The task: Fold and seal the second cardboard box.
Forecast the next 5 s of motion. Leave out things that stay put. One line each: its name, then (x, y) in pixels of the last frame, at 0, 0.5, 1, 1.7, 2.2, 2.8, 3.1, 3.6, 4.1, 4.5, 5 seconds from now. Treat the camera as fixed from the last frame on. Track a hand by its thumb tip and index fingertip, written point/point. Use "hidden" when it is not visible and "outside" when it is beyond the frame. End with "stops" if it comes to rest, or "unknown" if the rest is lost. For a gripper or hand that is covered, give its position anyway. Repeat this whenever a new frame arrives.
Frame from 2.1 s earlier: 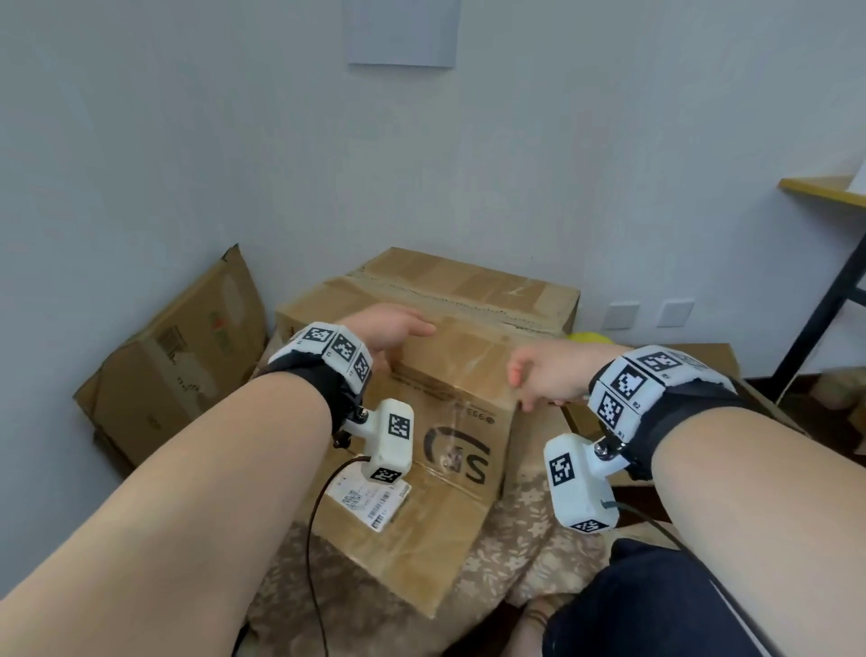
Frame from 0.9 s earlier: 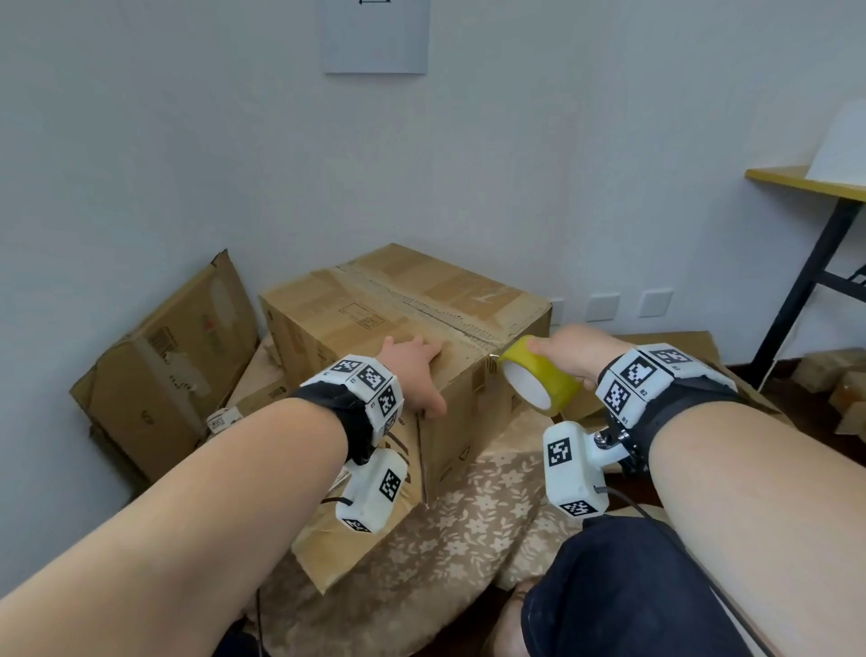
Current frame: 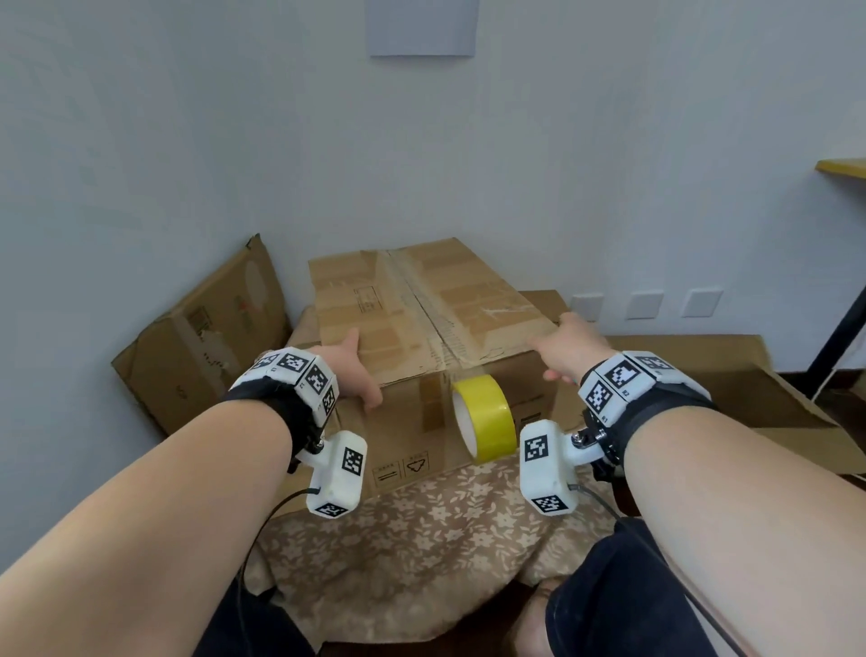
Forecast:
SF cardboard box: (428, 350) (438, 348) (453, 340) (458, 342) (466, 340) (460, 347) stops
yellow tape roll: (483, 416) (483, 416) (483, 416) (470, 423) (480, 442) (475, 452) stops
small blue cutter: hidden hidden hidden (532, 431) (520, 463) (518, 464) (525, 463) (526, 461) (535, 440) (529, 385) (513, 369)
left hand: (373, 412)/(354, 329) (375, 411)/(374, 324) (355, 358)/(383, 317) (458, 353)/(461, 332) (488, 368)/(476, 328) (490, 380)/(477, 328) (490, 382)/(476, 328) (484, 390)/(475, 328) (448, 396)/(473, 331) (458, 355)/(454, 342) (511, 364)/(506, 386)
right hand: (542, 342)/(559, 322) (562, 343)/(562, 346) (548, 342)/(554, 346) (461, 373)/(475, 404) (458, 408)/(466, 434) (456, 405)/(485, 439) (457, 404)/(485, 442) (457, 402)/(485, 435) (472, 424)/(488, 439) (510, 368)/(487, 362) (494, 334)/(479, 311)

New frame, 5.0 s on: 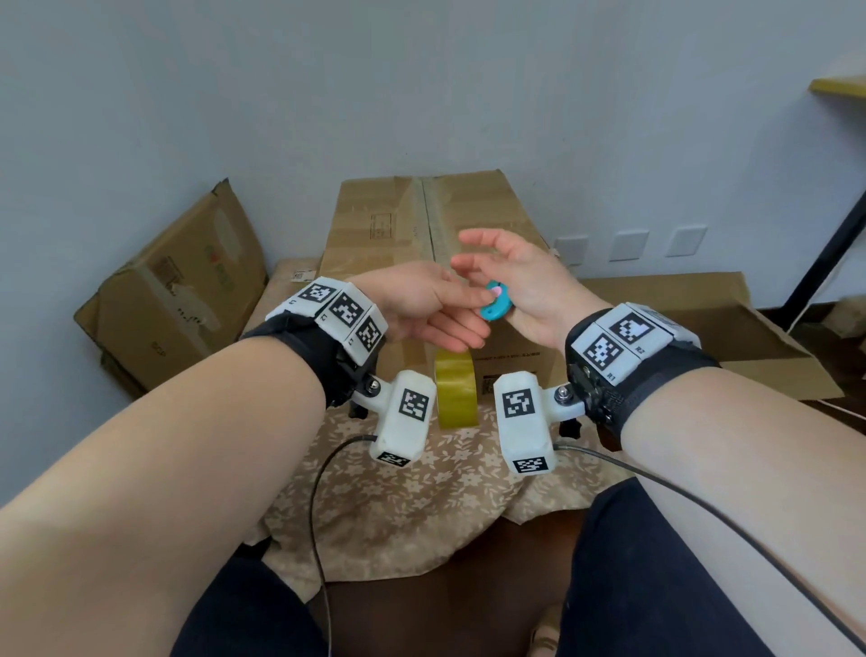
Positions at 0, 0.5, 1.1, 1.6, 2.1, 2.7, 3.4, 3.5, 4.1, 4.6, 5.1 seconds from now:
yellow tape roll: (456, 389) (456, 389) (464, 391) (460, 395) (452, 424) (447, 427) (443, 428) (441, 427) (438, 422) (422, 427) (417, 436)
small blue cutter: (495, 302) (477, 307) (482, 324) (478, 319) (477, 322) (462, 323) (454, 340) (451, 341) (463, 342) (500, 357) (480, 343)
left hand: (494, 295)/(489, 321) (460, 319)/(460, 332) (455, 372)/(447, 356) (455, 366)/(457, 370) (455, 382)/(460, 386) (451, 374)/(460, 384) (454, 380)/(458, 388) (454, 378)/(457, 386) (454, 380)/(455, 385) (446, 397)/(446, 402) (438, 392)/(445, 399)
right hand: (475, 266)/(457, 241) (465, 303)/(449, 299) (469, 314)/(465, 314) (469, 310)/(474, 328) (474, 317)/(463, 323) (454, 326)/(467, 334) (454, 340)/(459, 333) (452, 339)/(456, 334) (463, 342)/(467, 335) (503, 359)/(517, 361) (467, 369)/(471, 367)

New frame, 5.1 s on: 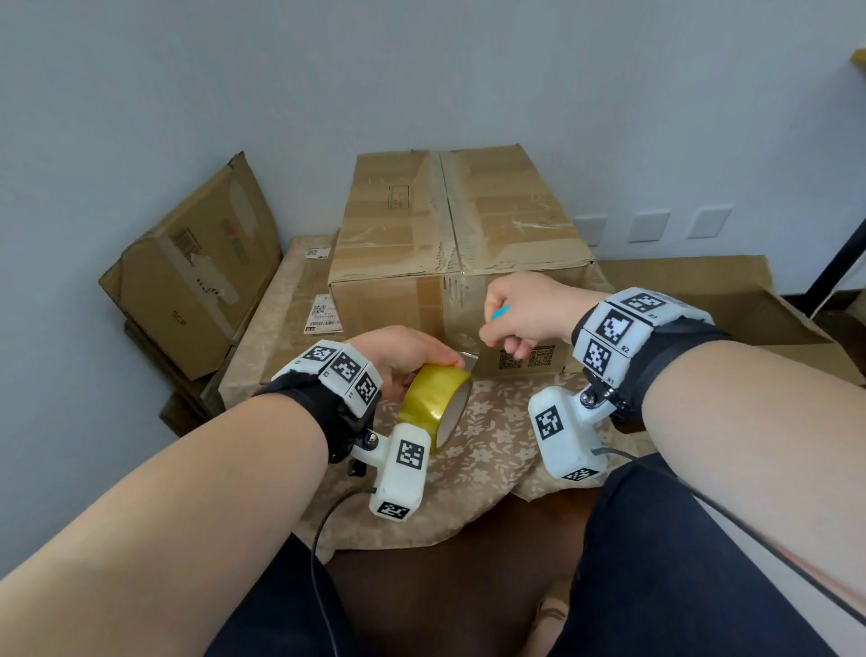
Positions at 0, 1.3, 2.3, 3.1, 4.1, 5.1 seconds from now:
yellow tape roll: (434, 404) (389, 354) (380, 352) (327, 330) (228, 339) hidden
small blue cutter: (499, 313) (454, 254) (445, 257) (391, 258) hidden (455, 231)
left hand: (456, 362)/(463, 369) (414, 299)/(421, 306) (407, 299)/(415, 303) (340, 285)/(341, 251) (247, 352)/(257, 360) (381, 239)/(389, 218)
right hand: (485, 339)/(489, 337) (421, 281)/(417, 270) (406, 279)/(408, 275) (354, 275)/(362, 279) (339, 312)/(330, 320) (430, 228)/(430, 249)

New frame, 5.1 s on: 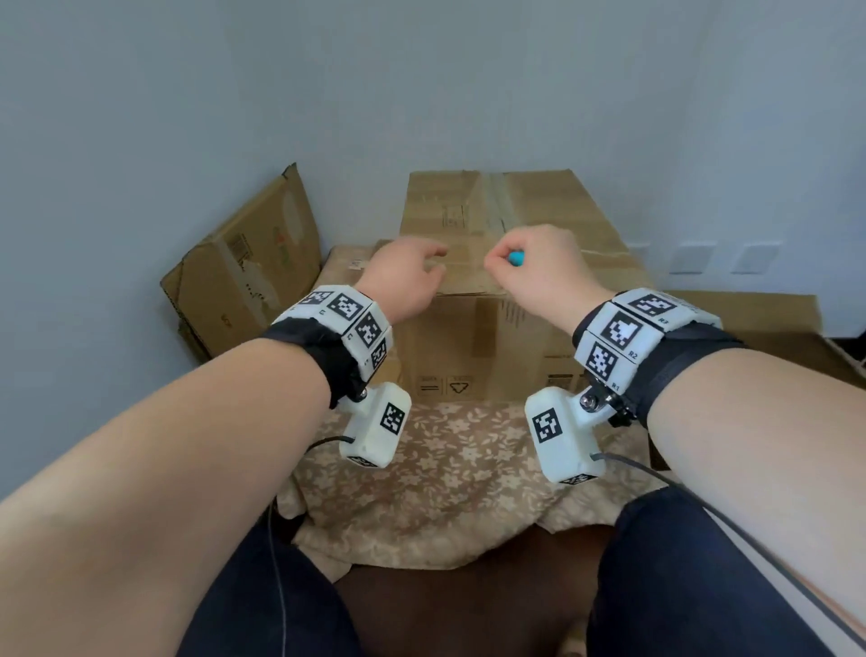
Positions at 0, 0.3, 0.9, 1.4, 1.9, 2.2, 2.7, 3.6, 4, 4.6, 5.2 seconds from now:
small blue cutter: (516, 257) (610, 346) (578, 368) (567, 375) (602, 394) (573, 314) hidden hidden hidden hidden hidden
left hand: (439, 260)/(446, 240) (512, 277)/(518, 262) (540, 293)/(527, 260) (538, 309)/(524, 263) (539, 317)/(526, 262) (533, 323)/(525, 262) (522, 339)/(526, 261) (525, 312)/(526, 261) (510, 338)/(530, 261) (549, 309)/(528, 267) (526, 340)/(528, 262)
right hand: (491, 253)/(487, 273) (551, 299)/(557, 330) (528, 340)/(535, 348) (522, 345)/(535, 356) (536, 362)/(547, 378) (537, 322)/(545, 332) (525, 311)/(546, 286) (531, 339)/(551, 286) (541, 343)/(554, 290) (552, 339)/(557, 292) (551, 333)/(557, 292)

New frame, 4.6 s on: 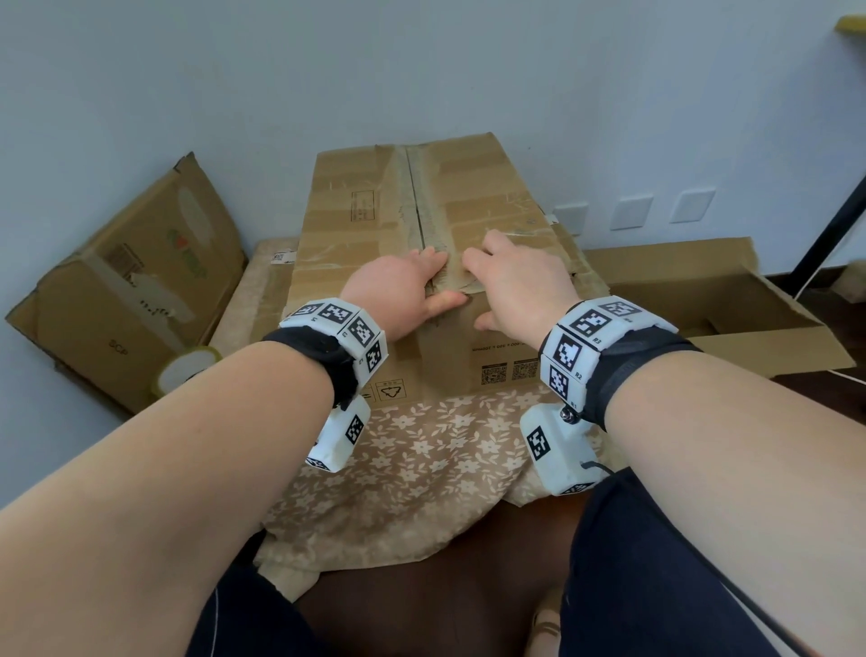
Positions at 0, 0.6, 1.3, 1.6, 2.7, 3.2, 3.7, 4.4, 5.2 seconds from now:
SF cardboard box: (428, 264) (424, 261) (425, 257) (426, 256) (426, 256) (426, 261) (428, 267) (428, 260) (484, 260)
left hand: (467, 293)/(444, 248) (449, 328)/(444, 242) (455, 291)/(436, 268) (467, 252)/(426, 273) (433, 135)/(414, 153) (431, 132)/(408, 151) (433, 167)/(416, 196) (340, 243)/(318, 264) (340, 319)/(333, 335)
right hand: (477, 324)/(477, 272) (475, 318)/(477, 272) (470, 274)/(462, 271) (487, 256)/(461, 268) (458, 188)/(457, 195) (453, 193)/(453, 197) (473, 203)/(462, 197) (514, 219)/(557, 233) (475, 254)/(502, 251)

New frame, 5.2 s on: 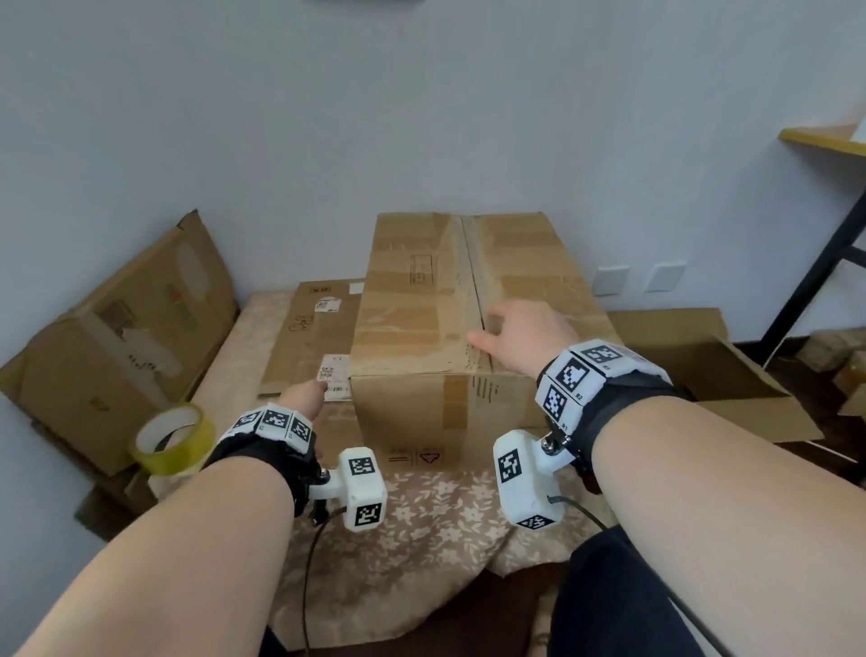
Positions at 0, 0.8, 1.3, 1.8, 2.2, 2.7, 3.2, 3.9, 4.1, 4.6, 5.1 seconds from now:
SF cardboard box: (474, 336) (484, 326) (496, 302) (540, 288) (614, 244) (574, 135) (512, 264) (472, 277) (475, 280) (483, 288) (482, 335)
left hand: (331, 384)/(322, 397) (343, 408)/(355, 416) (366, 355)/(396, 366) (443, 289)/(458, 293) (508, 185)/(523, 193) (483, 48)/(492, 48) (390, 163)/(399, 169) (315, 187)/(338, 195) (351, 225)/(338, 208) (379, 200)/(380, 168) (336, 308)/(387, 291)
right hand: (466, 331)/(491, 327) (439, 323)/(476, 298) (486, 323)/(531, 247) (577, 266)/(639, 199) (769, 144)/(790, 180) (706, 152)/(745, 89) (606, 240)/(617, 214) (639, 196)/(706, 140) (625, 195)/(661, 164) (654, 185)/(692, 147) (589, 291)/(592, 288)

